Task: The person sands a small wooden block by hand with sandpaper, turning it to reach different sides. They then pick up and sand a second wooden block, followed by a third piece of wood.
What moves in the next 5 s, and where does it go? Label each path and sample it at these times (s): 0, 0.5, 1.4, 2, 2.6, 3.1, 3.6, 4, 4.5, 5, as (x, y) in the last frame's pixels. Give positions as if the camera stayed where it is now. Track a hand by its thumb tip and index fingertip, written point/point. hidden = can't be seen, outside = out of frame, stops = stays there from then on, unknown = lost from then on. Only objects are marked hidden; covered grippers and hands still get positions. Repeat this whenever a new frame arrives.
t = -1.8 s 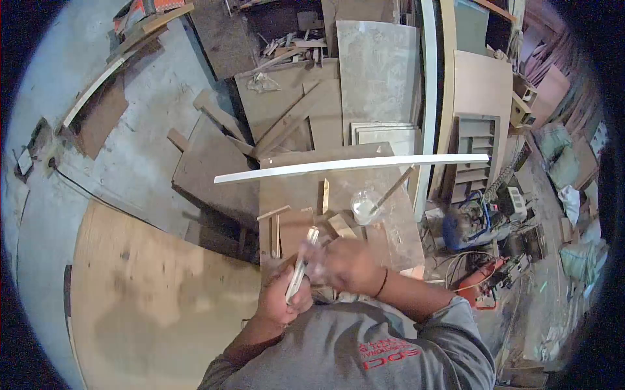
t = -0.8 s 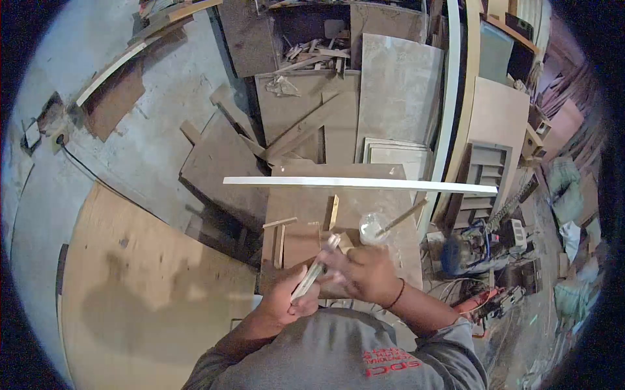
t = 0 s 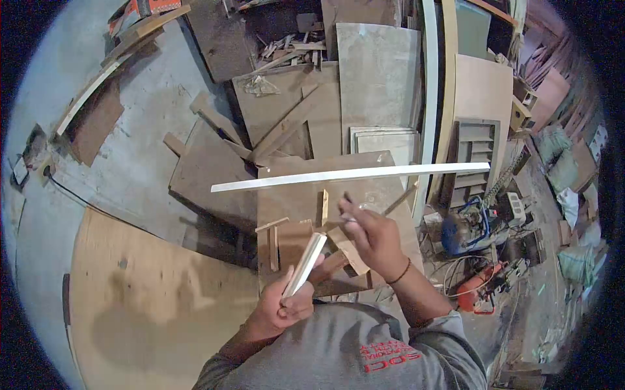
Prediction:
small pale wooden block: (305, 264) (284, 264) (299, 277) (293, 281) (288, 287) (285, 277) (286, 273) (284, 270) (286, 275) (266, 249)
maroon sandpaper: (349, 214) (317, 286) (367, 254) (326, 283) (306, 288) (304, 286) (301, 283) (329, 254) (323, 277) (345, 293)
left hand: (287, 264)/(318, 264) (264, 264)/(299, 261) (295, 288)/(298, 275) (288, 289)/(287, 278) (295, 295)/(297, 269) (288, 286)/(293, 271) (282, 273)/(294, 268) (285, 280)/(289, 268) (289, 286)/(286, 268) (270, 255)/(269, 239)
right hand: (348, 228)/(343, 204) (318, 298)/(303, 276) (354, 264)/(356, 252) (322, 289)/(311, 264) (315, 287)/(297, 269) (307, 294)/(286, 272) (308, 290)/(286, 269) (314, 269)/(305, 241) (313, 281)/(303, 266) (323, 296)/(323, 290)

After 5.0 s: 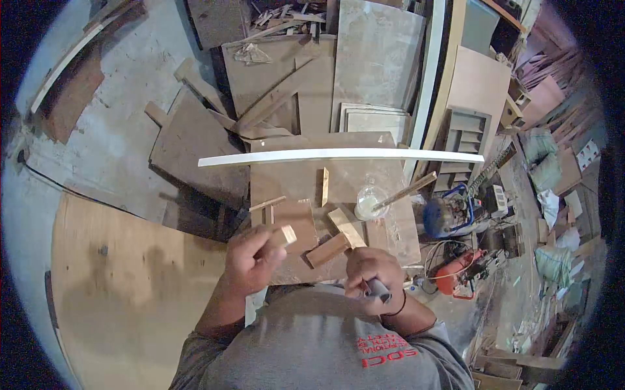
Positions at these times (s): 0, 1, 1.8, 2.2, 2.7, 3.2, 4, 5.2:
small pale wooden block: (278, 239) (275, 259) (293, 271) (285, 252) (276, 230) (282, 237) (284, 231) (304, 247)
maroon sandpaper: (374, 288) (338, 251) (316, 282) (314, 254) (323, 230) (314, 243) (318, 224) (323, 226)
left hand: (284, 246)/(280, 226) (286, 268)/(288, 250) (307, 277)/(307, 256) (307, 269)/(309, 251) (291, 236)/(282, 224) (301, 244)/(303, 239) (314, 234)/(308, 225) (318, 251)/(316, 233)
right hand: (349, 292)/(350, 286) (342, 247)/(335, 241) (313, 294)/(303, 268) (316, 266)/(306, 233) (329, 222)/(321, 219) (353, 232)/(317, 235) (317, 235)/(307, 222) (318, 247)/(308, 213)

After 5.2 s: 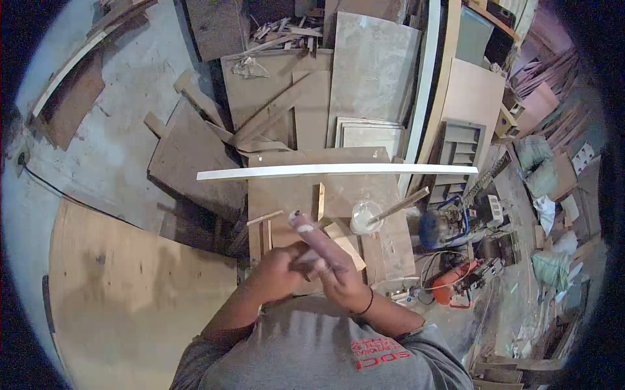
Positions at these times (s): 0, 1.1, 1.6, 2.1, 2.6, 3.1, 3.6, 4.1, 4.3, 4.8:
small pale wooden block: (301, 260) (296, 244) (297, 251) (284, 250) (274, 243) (265, 236) (257, 250) (246, 267) (259, 273) (279, 276)
maroon sandpaper: (319, 241) (317, 235) (312, 232) (305, 241) (301, 239) (311, 257) (290, 257) (321, 258) (309, 250) (293, 237)
left hand: (314, 264)/(313, 247) (304, 250)/(305, 235) (308, 254)/(307, 244) (300, 245)/(304, 243) (288, 256)/(293, 235) (265, 229)/(266, 226) (291, 270)/(287, 255) (227, 243)/(260, 238) (246, 251)/(268, 244) (274, 248)/(300, 257)
right hand: (315, 261)/(304, 228) (314, 244)/(306, 218) (310, 249)/(300, 224) (306, 258)/(291, 233) (301, 256)/(284, 232) (316, 267)/(295, 246) (294, 278)/(276, 248) (318, 276)/(311, 241) (302, 268)/(294, 235) (293, 245)/(281, 234)

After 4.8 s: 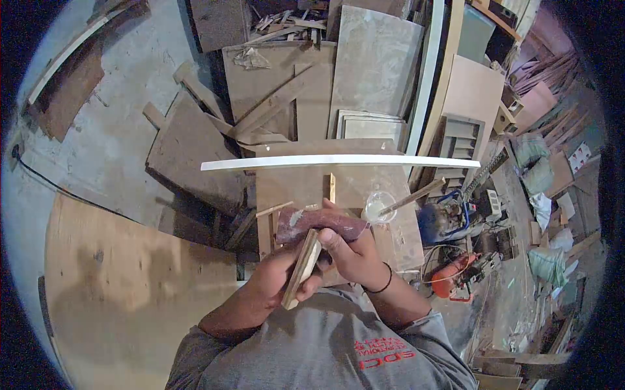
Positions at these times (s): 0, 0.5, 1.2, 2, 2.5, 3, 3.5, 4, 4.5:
small pale wooden block: (303, 268) (295, 232) (266, 222) (260, 227) (252, 220) (253, 221) (272, 231) (273, 252) (274, 248)
maroon sandpaper: (320, 226) (286, 261) (310, 223) (303, 245) (299, 245) (301, 246) (326, 247) (307, 224) (301, 215)
left hand: (298, 238)/(324, 247) (279, 236)/(293, 237) (256, 222)/(277, 224) (296, 251)/(273, 240) (286, 241)/(267, 236) (289, 239)/(268, 234) (257, 228)/(285, 219) (262, 238)/(292, 232) (266, 234)/(291, 232)
right hand: (321, 234)/(306, 223) (305, 269)/(283, 255) (317, 235)/(317, 217) (299, 249)/(288, 237) (303, 232)/(296, 234) (289, 256)/(290, 250) (313, 256)/(301, 244) (301, 253)/(280, 242) (306, 234)/(288, 220)

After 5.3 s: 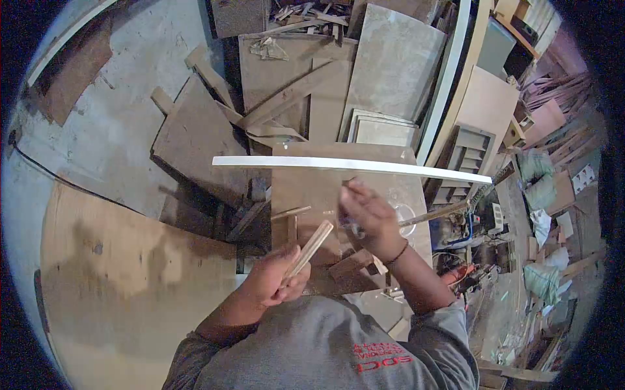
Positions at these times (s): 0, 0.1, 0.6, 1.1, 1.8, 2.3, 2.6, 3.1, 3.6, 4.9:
small pale wooden block: (307, 253) (301, 246) (301, 255) (290, 259) (292, 252) (292, 250) (285, 268) (294, 244) (289, 249) (339, 263)
maroon sandpaper: (350, 210) (367, 215) (330, 244) (320, 249) (310, 277) (318, 249) (309, 261) (310, 268) (316, 233) (359, 251)
left hand: (294, 245)/(312, 253) (288, 243)/(308, 246) (291, 251)/(311, 236) (281, 251)/(303, 237) (278, 256)/(293, 236) (280, 265)/(299, 238) (280, 271)/(301, 246) (279, 263)/(294, 236) (278, 266)/(295, 233) (336, 277)/(343, 245)
right hand: (347, 226)/(337, 203) (353, 229)/(353, 198) (330, 261)/(314, 250) (322, 262)/(302, 249) (314, 295)/(289, 282) (316, 266)/(300, 248) (312, 279)/(295, 264) (305, 268)/(291, 254) (315, 255)/(298, 231) (351, 265)/(339, 249)

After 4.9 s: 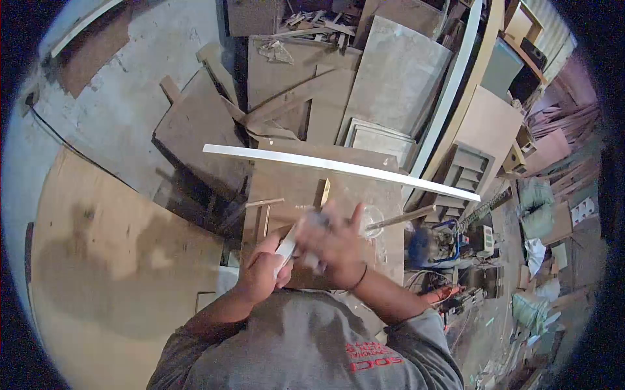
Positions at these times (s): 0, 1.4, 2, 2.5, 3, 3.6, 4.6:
small pale wooden block: (289, 246) (298, 267) (305, 264) (305, 257) (313, 250) (313, 260) (312, 232)
maroon sandpaper: (312, 240) (316, 270) (322, 269) (373, 223) (316, 267) (357, 229) (378, 238)
left hand: (282, 257)/(297, 231) (282, 280)/(308, 256) (296, 276)/(312, 253) (286, 273)/(305, 244) (299, 274)/(308, 252) (291, 269)/(315, 254) (318, 253)/(326, 225)
right hand: (305, 253)/(292, 234) (319, 273)/(303, 263) (321, 280)/(306, 266) (365, 231)/(363, 207) (319, 282)/(302, 270) (352, 233)/(344, 208) (383, 243)/(376, 222)

